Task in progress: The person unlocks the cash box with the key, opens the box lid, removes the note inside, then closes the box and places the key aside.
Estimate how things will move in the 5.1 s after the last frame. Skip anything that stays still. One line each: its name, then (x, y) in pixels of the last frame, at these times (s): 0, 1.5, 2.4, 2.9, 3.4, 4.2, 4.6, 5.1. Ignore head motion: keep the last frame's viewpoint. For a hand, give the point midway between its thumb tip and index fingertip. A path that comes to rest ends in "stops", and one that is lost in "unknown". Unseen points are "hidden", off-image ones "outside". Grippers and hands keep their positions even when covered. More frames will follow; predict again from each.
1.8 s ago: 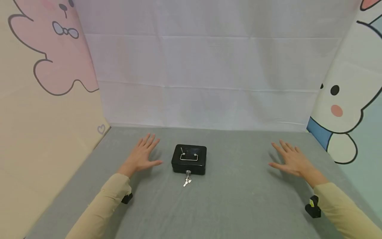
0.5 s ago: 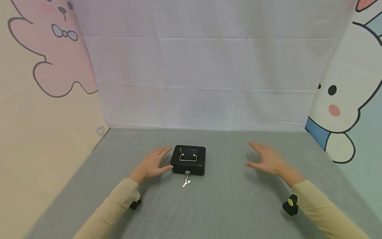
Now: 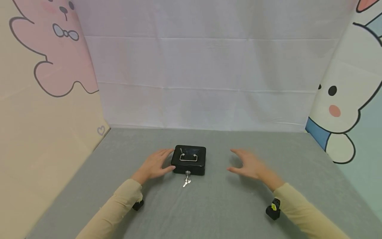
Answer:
right hand: (228, 159) (187, 179) (185, 178) (185, 179) (185, 178) (186, 178) (189, 179) (200, 171)

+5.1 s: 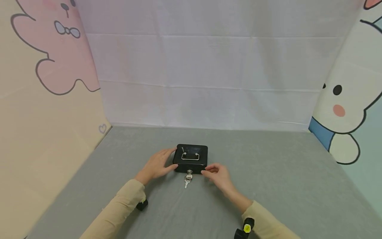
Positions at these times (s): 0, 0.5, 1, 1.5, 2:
right hand: (202, 171) (206, 159) (201, 161) (202, 161) (203, 158)

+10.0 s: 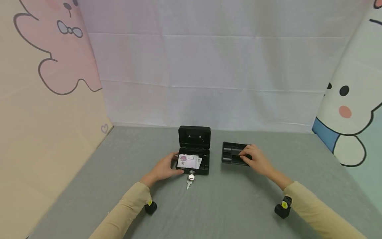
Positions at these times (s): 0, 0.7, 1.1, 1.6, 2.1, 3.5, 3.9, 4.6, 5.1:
black coin tray: (237, 153) (248, 151) stops
right hand: (239, 157) (248, 154) (248, 154) (247, 154) (247, 152) (193, 157) (189, 159) (188, 158) (189, 156)

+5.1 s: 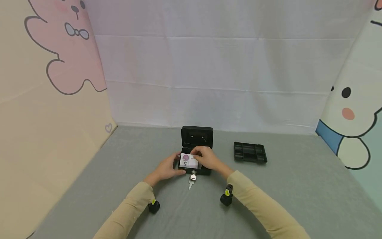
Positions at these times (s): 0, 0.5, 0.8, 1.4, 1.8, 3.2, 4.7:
folded purple banknote: (189, 161) (191, 157) (196, 155) (216, 160) (225, 169) (228, 176) (226, 178)
right hand: (191, 156) (193, 151) (199, 148) (218, 153) (228, 163) (230, 169) (191, 159)

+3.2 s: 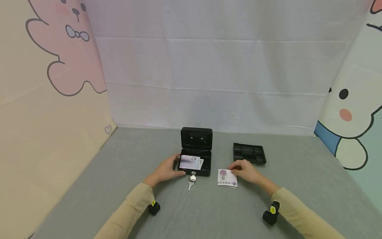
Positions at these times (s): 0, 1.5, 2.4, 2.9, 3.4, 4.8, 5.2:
folded purple banknote: (190, 162) (190, 162) (189, 161) (189, 161) (191, 158) (231, 161) (244, 171)
right hand: (229, 170) (191, 160) (191, 157) (191, 156) (193, 150) (234, 154) (247, 162)

